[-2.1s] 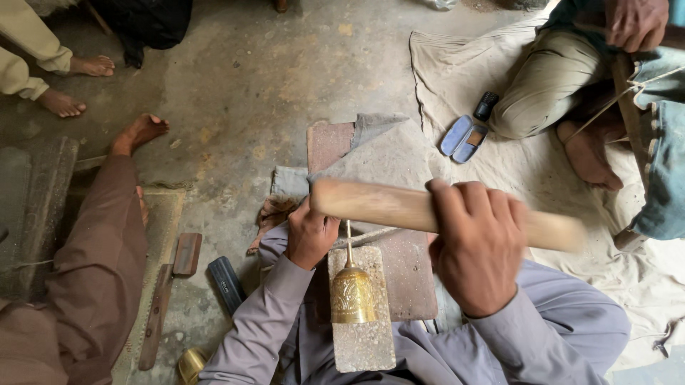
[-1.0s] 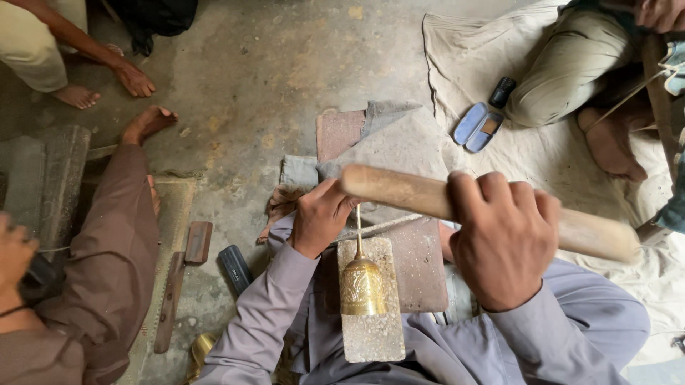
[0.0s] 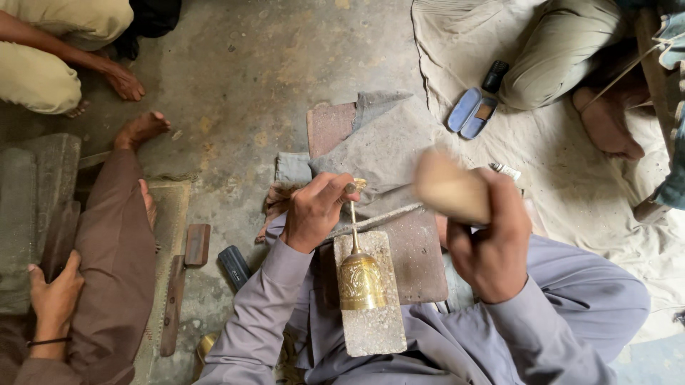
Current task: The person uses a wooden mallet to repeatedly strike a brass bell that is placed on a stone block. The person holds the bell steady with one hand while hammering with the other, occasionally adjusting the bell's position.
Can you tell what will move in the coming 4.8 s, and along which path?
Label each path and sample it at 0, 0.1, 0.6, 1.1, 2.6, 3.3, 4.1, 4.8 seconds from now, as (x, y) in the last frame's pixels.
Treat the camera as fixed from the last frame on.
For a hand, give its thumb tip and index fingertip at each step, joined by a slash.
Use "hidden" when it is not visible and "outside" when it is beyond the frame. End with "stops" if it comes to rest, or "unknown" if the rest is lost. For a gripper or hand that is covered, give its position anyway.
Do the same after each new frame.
wooden mallet stick: (462, 195) (479, 207) (481, 216) (376, 353) (475, 205) (445, 174) (441, 180) (463, 191)
small metal chisel: (350, 189) (349, 187) (343, 178) (338, 169) (348, 175) stops
right hand: (460, 212)/(462, 176) (472, 204)/(461, 171) (467, 213)/(463, 177) (402, 367)/(380, 330) (476, 232)/(483, 187) (454, 197)/(445, 159) (457, 194)/(451, 160) (463, 199)/(450, 158)

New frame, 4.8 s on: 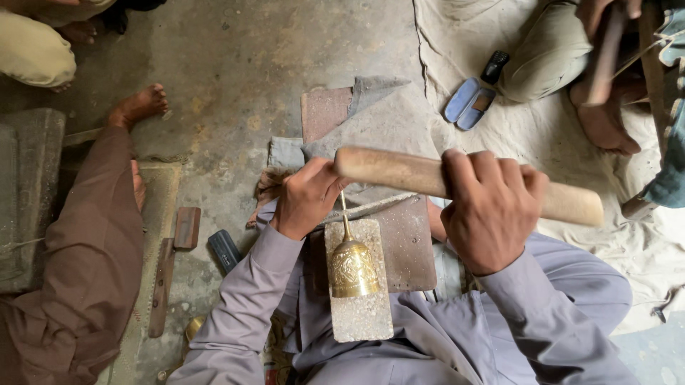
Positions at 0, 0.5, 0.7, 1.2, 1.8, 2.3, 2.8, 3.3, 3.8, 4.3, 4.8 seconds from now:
wooden mallet stick: (467, 184) (443, 160) (446, 161) (457, 162) (465, 187) (479, 186) (461, 208) (374, 339) (447, 230) (467, 183) (433, 162)
small metal chisel: (346, 168) (348, 167) (349, 165) (349, 164) hidden hidden (348, 166) (334, 156) (317, 163) (336, 176) (334, 171)
left hand: (355, 178)/(346, 157) (355, 177)/(344, 158) (355, 181)/(347, 157) (356, 179)/(351, 156) (358, 181)/(360, 165) (358, 179)/(359, 159) (355, 177)/(348, 163) (342, 169)/(333, 156) (343, 172)/(330, 155) (349, 180)/(342, 160) (350, 179)/(337, 164)
right hand: (466, 192)/(455, 149) (464, 189)/(455, 152) (462, 190)/(457, 157) (472, 195)/(475, 152) (473, 200)/(472, 165) (476, 188)/(473, 164) (468, 222)/(462, 191) (408, 351)/(378, 330) (435, 277)/(442, 242) (453, 206)/(478, 168) (453, 188)/(453, 146)

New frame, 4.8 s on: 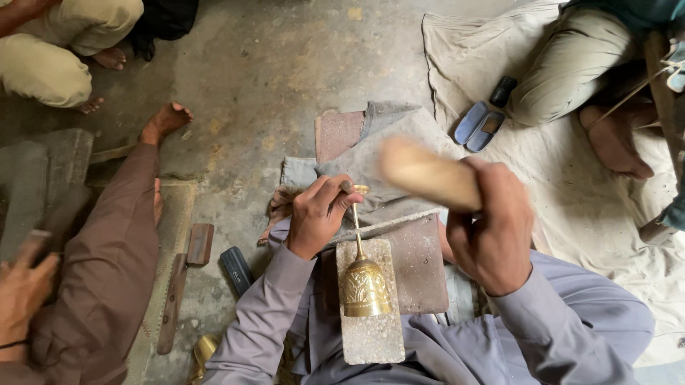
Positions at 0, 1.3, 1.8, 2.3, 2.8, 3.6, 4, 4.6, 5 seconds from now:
wooden mallet stick: (444, 180) (467, 200) (487, 204) (462, 192) (466, 194) (463, 191) (446, 193) (489, 215) (450, 219)
small metal chisel: (346, 188) hidden hidden hidden (336, 187) (346, 191) (349, 189) (332, 204) (321, 214)
left hand: (361, 196)/(349, 181) (350, 199)/(341, 184) (354, 196)/(339, 187) (356, 194)/(344, 181) (357, 190)/(343, 177) (358, 196)/(350, 183) (361, 198)/(353, 185) (354, 194)/(345, 185) (343, 196)/(338, 188)
right hand: (463, 204)/(463, 164) (456, 198)/(444, 169) (454, 187)/(454, 169) (463, 199)/(452, 164) (479, 212)/(472, 170) (466, 216)/(477, 180) (466, 210)/(462, 181) (467, 202)/(468, 186) (453, 217)/(453, 187)

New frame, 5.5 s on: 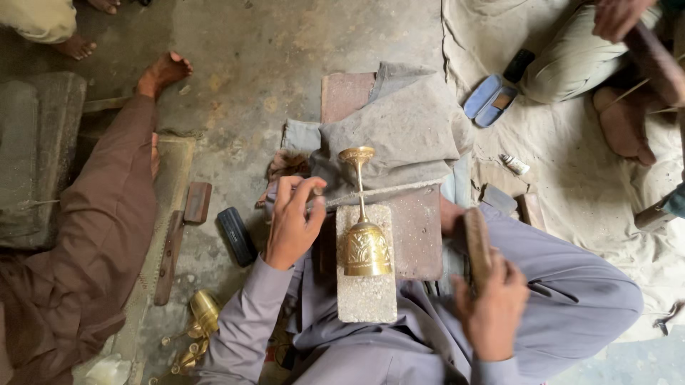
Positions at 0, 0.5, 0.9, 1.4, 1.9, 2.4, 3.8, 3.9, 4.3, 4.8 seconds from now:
wooden mallet stick: (479, 257) (466, 289) (454, 318) (454, 318) (454, 318) (492, 269) (502, 160) (527, 178) (509, 179) (391, 272)
engraved brass goblet (bell): (365, 231) (429, 270) (385, 174) (374, 176) (366, 180) (367, 171) (377, 168) (377, 164) (376, 166) (375, 177)
small metal chisel: (317, 191) (313, 177) (360, 332) (344, 226) (314, 200) (329, 159) (387, 172) (388, 172) (393, 172) (334, 202)
white rope: (383, 190) (379, 175) (317, 281) (350, 215) (390, 208) stops
left hand: (323, 202)/(321, 187) (321, 170)/(319, 159) (366, 328)/(367, 318) (348, 232)/(348, 213) (321, 204)/(316, 197) (347, 169)/(334, 147) (383, 178)/(384, 156) (382, 180)/(387, 157) (383, 179)/(391, 159) (344, 217)/(340, 203)
right hand: (454, 273)/(495, 245) (412, 299)/(484, 262) (380, 119)/(380, 126) (366, 133)/(374, 139) (480, 231)/(486, 231) (474, 299)/(502, 297) (517, 214)/(519, 162) (531, 219)/(516, 176) (522, 232)/(530, 177) (393, 291)/(397, 253)

